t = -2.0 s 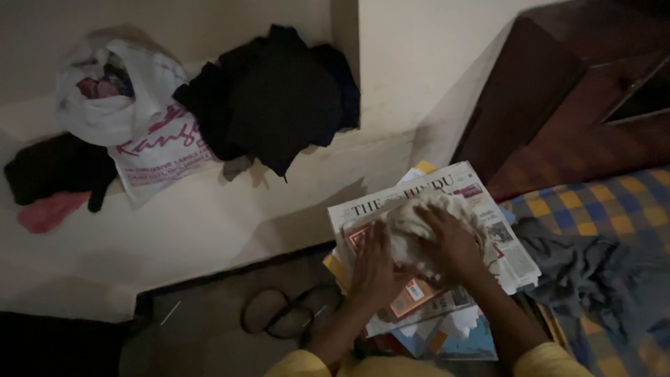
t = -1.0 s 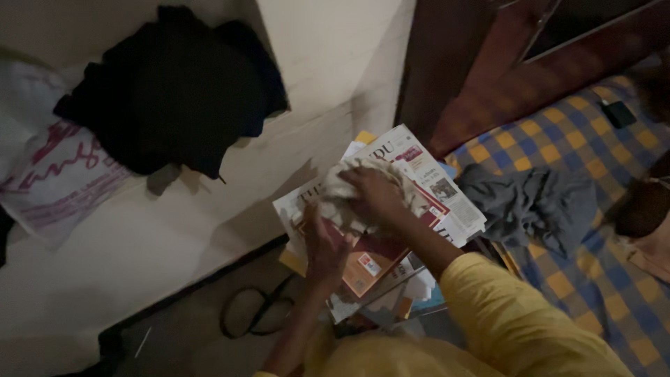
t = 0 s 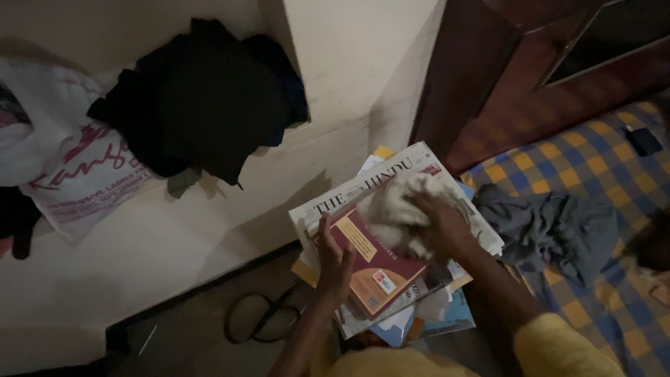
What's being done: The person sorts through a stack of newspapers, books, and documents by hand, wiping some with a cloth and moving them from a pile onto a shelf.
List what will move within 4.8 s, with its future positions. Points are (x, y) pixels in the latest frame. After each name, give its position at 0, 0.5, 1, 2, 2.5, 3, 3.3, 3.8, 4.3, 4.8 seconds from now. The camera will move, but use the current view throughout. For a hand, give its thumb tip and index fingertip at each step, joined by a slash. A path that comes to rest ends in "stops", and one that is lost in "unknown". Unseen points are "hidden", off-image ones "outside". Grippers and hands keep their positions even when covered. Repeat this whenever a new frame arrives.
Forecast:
off-white wiping cloth: (417, 213) (409, 224) (417, 217) (438, 213) (420, 257) (420, 257) (420, 257) (420, 257) hidden hidden
maroon Indian Economy book: (377, 251) (372, 248) (372, 246) (369, 239) (316, 203) (271, 152) (240, 123) (234, 112) (154, 22) outside
left hand: (351, 248)/(325, 214) (339, 243)/(321, 215) (329, 233)/(315, 235) (342, 239)/(312, 223) (247, 220)/(221, 197) (48, 187)/(117, 151) (83, 157)/(125, 134) (95, 155)/(114, 132) (80, 120)/(12, 75) outside
right hand: (404, 231)/(403, 195) (413, 242)/(408, 204) (411, 227)/(424, 192) (449, 215)/(462, 185) (449, 158)/(406, 170) (407, 133)/(383, 143) (362, 158)/(374, 97) (366, 92)/(346, 99) (283, 60)/(287, 3) outside

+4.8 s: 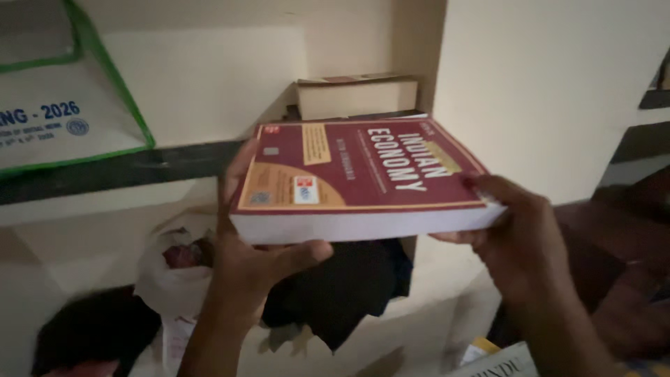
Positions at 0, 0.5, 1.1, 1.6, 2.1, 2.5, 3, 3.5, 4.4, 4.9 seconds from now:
maroon Indian Economy book: (358, 178) (351, 75) (339, 90) (356, 90) (352, 46) (350, 51) (314, 112) (337, 125) (357, 125) (357, 125)
thick tan-paged book: (357, 96) (357, 96) (357, 96) (357, 96) (335, 114) (343, 105) (378, 96) (354, 82) (355, 92) (347, 95)
left hand: (327, 244)/(262, 144) (320, 101)/(276, 70) (330, 114)/(296, 85) (315, 101)/(301, 80) (318, 53)/(289, 25) (316, 57)/(294, 21) (317, 122)/(314, 96) (326, 131)/(275, 80) (321, 99)/(299, 91) (324, 103)/(297, 70)
right hand: (481, 177)/(462, 183) (426, 61)/(433, 53) (378, 112)/(373, 79) (376, 128)/(374, 109) (364, 128)/(330, 86) (366, 110)/(351, 76) (432, 136)/(433, 92) (352, 104)/(336, 60) (404, 95)/(407, 82) (384, 108)/(387, 80)

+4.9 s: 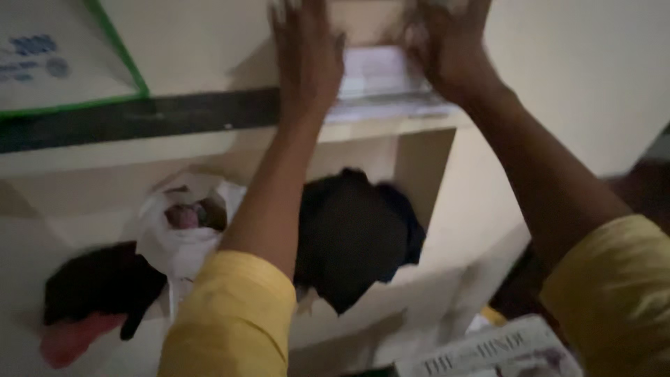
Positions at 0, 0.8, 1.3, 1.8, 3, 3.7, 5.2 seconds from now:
thick tan-paged book: (372, 21) (395, 5) (401, 4) (397, 10) outside hidden hidden
left hand: (344, 31)/outside (383, 67)/(327, 12) (382, 74)/(331, 9) (382, 78)/(328, 12) (382, 72)/outside outside/(509, 364) outside
right hand: (412, 40)/(419, 4) (386, 57)/(387, 43) (375, 64)/(398, 16) (372, 68)/(404, 2) outside/(512, 323) outside outside

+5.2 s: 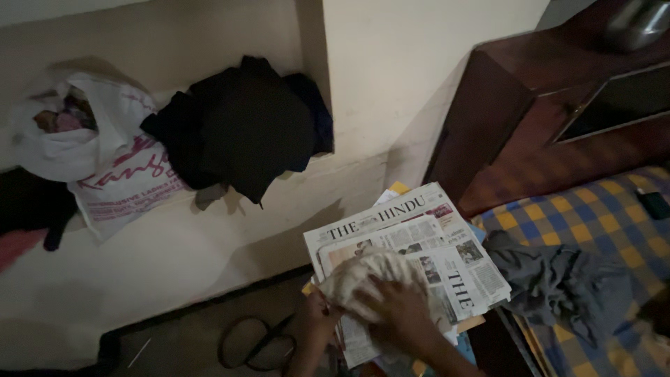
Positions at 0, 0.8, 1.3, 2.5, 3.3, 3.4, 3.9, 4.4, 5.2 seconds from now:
off-white wiping cloth: (379, 285) (459, 269) (458, 271) (457, 269) (419, 263) (409, 268) stops
stack of The Hindu newspapers: (410, 262) (397, 275) (392, 271) (395, 268) (402, 272) (404, 271) (403, 265) stops
left hand: (339, 308)/(330, 299) (345, 308)/(335, 314) (351, 325)/(350, 335) (353, 319)/(339, 323) (346, 317)/(337, 327) (344, 315)/(338, 324) (345, 314)/(350, 307) (352, 318)/(335, 314) (353, 312)/(342, 307)
right hand: (364, 333)/(353, 290) (465, 284)/(474, 257) (441, 290)/(448, 258) (443, 293)/(443, 261) (409, 280)/(409, 245) (395, 281)/(395, 248) stops

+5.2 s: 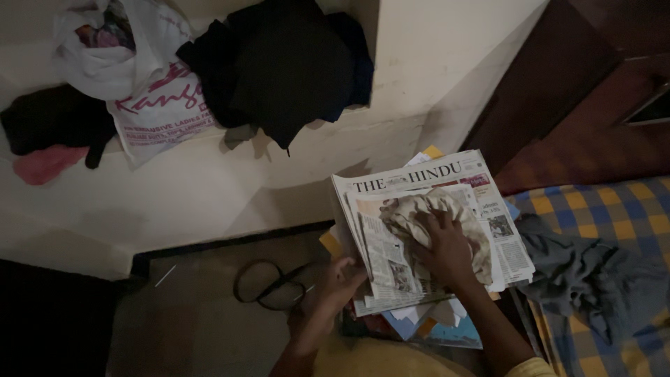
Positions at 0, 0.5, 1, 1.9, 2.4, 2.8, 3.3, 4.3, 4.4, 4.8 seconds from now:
left hand: (367, 272)/(356, 267) (369, 266)/(360, 261) (364, 265)/(361, 274) (387, 258)/(363, 250) (377, 266)/(364, 254) (384, 245)/(379, 242) (378, 250)/(372, 247) (372, 257)/(362, 247) (374, 256)/(368, 247) (378, 254)/(374, 244)

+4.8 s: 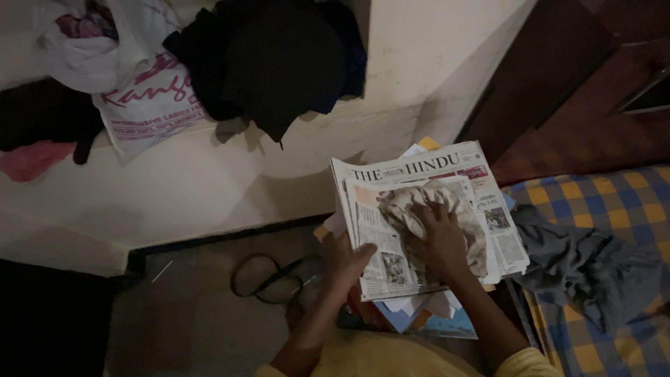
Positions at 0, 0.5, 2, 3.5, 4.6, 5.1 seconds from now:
left hand: (372, 245)/(369, 235) (385, 237)/(365, 229) (346, 242)/(344, 241) (348, 248)/(343, 219) (354, 273)/(358, 257) (348, 247)/(365, 254)

